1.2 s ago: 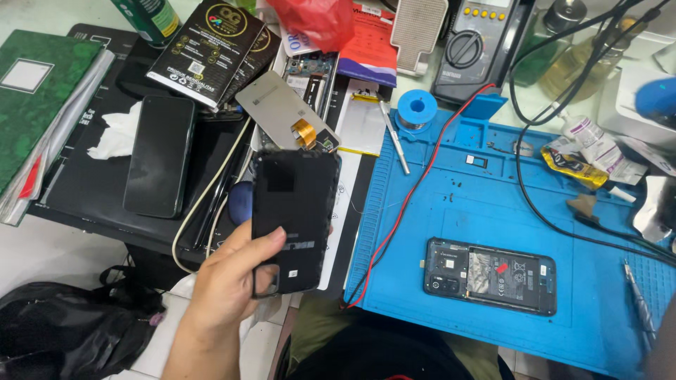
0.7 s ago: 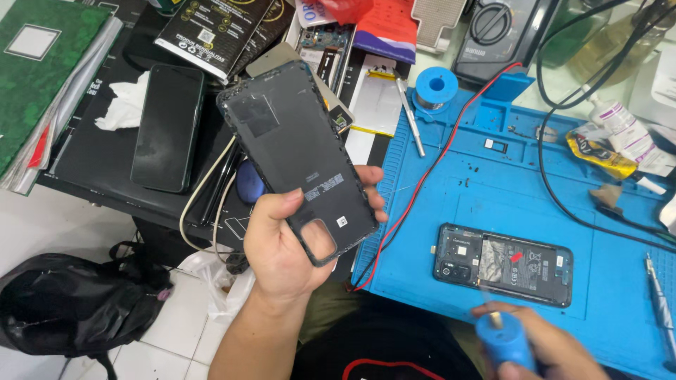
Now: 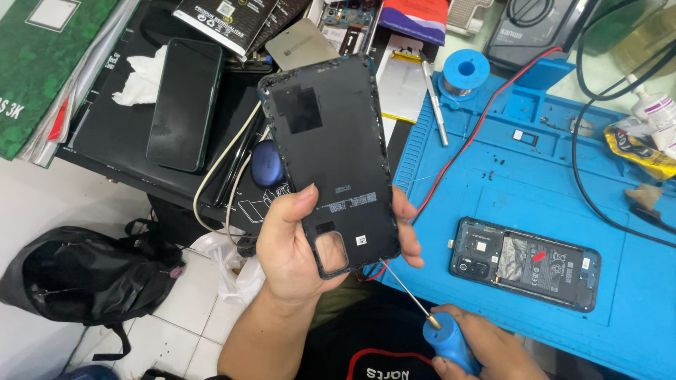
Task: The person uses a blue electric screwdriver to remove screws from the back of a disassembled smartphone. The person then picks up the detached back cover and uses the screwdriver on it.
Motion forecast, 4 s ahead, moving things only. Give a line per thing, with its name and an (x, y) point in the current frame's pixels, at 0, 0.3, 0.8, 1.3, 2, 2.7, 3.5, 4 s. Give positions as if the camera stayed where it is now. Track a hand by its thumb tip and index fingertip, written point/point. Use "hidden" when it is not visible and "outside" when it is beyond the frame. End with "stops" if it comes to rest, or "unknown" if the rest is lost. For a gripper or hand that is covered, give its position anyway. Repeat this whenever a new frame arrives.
black phone back cover: (331, 166) (356, 178) (341, 171) (339, 173) (356, 189) (361, 190) (356, 198) (352, 201)
blue electric screwdriver: (448, 342) (442, 345) (426, 356) (418, 356) (406, 356) (410, 357) (402, 360) (396, 354)
left hand: (304, 188)/(388, 192) (319, 197)/(405, 206) (291, 189)/(407, 200) (285, 202)/(411, 207) (300, 218)/(432, 230) (304, 217)/(436, 236) (297, 221)/(435, 246) (296, 224)/(430, 241)
right hand: (436, 360)/(437, 312) (439, 370)/(438, 318) (417, 372)/(414, 315) (408, 369)/(410, 322) (397, 367)/(398, 316) (398, 371)/(402, 314) (392, 367)/(395, 320) (382, 371)/(389, 313)

